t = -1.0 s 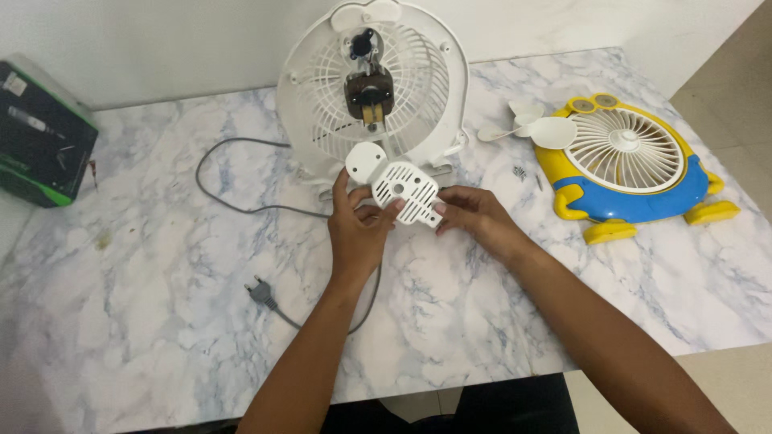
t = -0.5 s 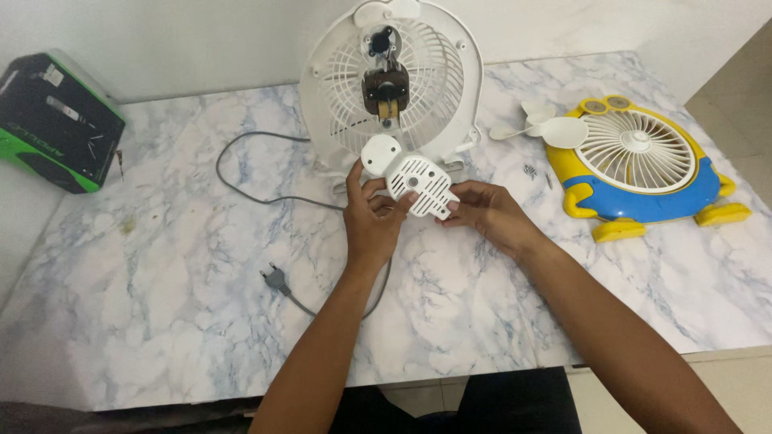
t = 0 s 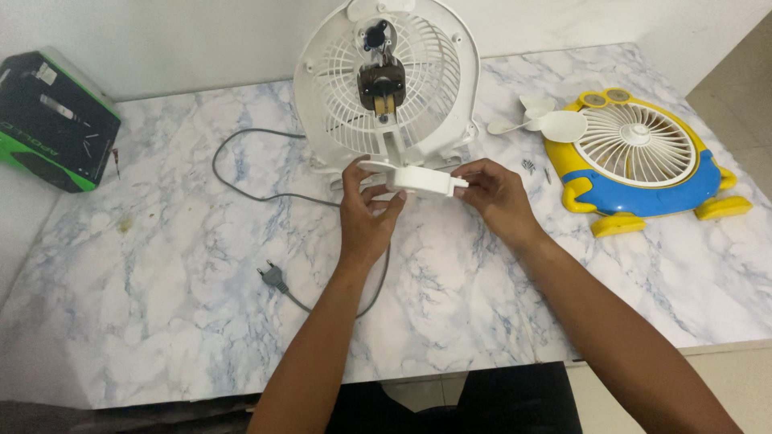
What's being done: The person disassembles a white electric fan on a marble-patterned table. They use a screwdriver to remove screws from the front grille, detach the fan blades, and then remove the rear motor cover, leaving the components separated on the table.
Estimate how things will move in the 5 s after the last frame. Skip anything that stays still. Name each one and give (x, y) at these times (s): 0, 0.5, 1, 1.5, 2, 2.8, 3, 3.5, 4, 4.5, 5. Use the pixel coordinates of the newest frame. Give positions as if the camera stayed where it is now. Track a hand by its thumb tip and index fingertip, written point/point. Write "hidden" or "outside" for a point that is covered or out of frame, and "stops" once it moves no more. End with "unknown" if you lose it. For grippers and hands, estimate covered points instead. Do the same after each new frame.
left hand: (405, 195)/(369, 157) (389, 188)/(368, 169) (392, 194)/(369, 167) (382, 184)/(376, 168) (371, 187)/(366, 190) (379, 192)/(358, 177) (388, 192)/(378, 174) (492, 189)/(500, 171) (536, 173)/(542, 162) (495, 162)/(500, 152) (380, 211)/(365, 171)
right hand: (457, 194)/(455, 176) (460, 199)/(457, 177) (463, 197)/(460, 168) (462, 184)/(455, 169) (457, 204)/(458, 196) (467, 188)/(467, 184) (472, 182)/(475, 177) (554, 150)/(558, 144) (560, 162)/(560, 153) (535, 148)/(535, 143) (489, 184)/(489, 169)

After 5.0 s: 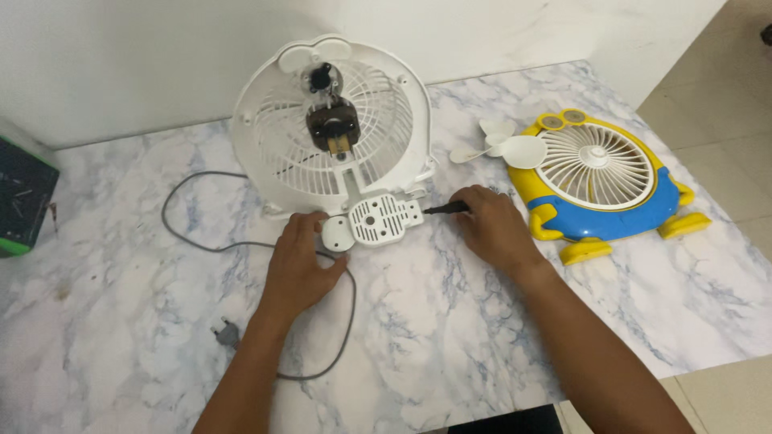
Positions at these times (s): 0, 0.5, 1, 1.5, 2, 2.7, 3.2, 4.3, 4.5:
white slotted motor cover: (373, 223) (377, 222) (349, 223) (346, 223) stops
black-handled screwdriver: (448, 209) (417, 210) (352, 221) (347, 219) (339, 226) (337, 220) (335, 214) (340, 220) (340, 227)
left hand: (344, 258)/(324, 218) (346, 250)/(331, 217) (327, 235)/(327, 224) stops
right hand: (454, 221)/(453, 206) (414, 220)/(412, 201) (345, 233)/(331, 215) (339, 228)/(330, 214) (351, 229)/(328, 219) (330, 228)/(319, 209) (333, 219)/(321, 199) (342, 226)/(329, 214) (353, 228)/(335, 221)

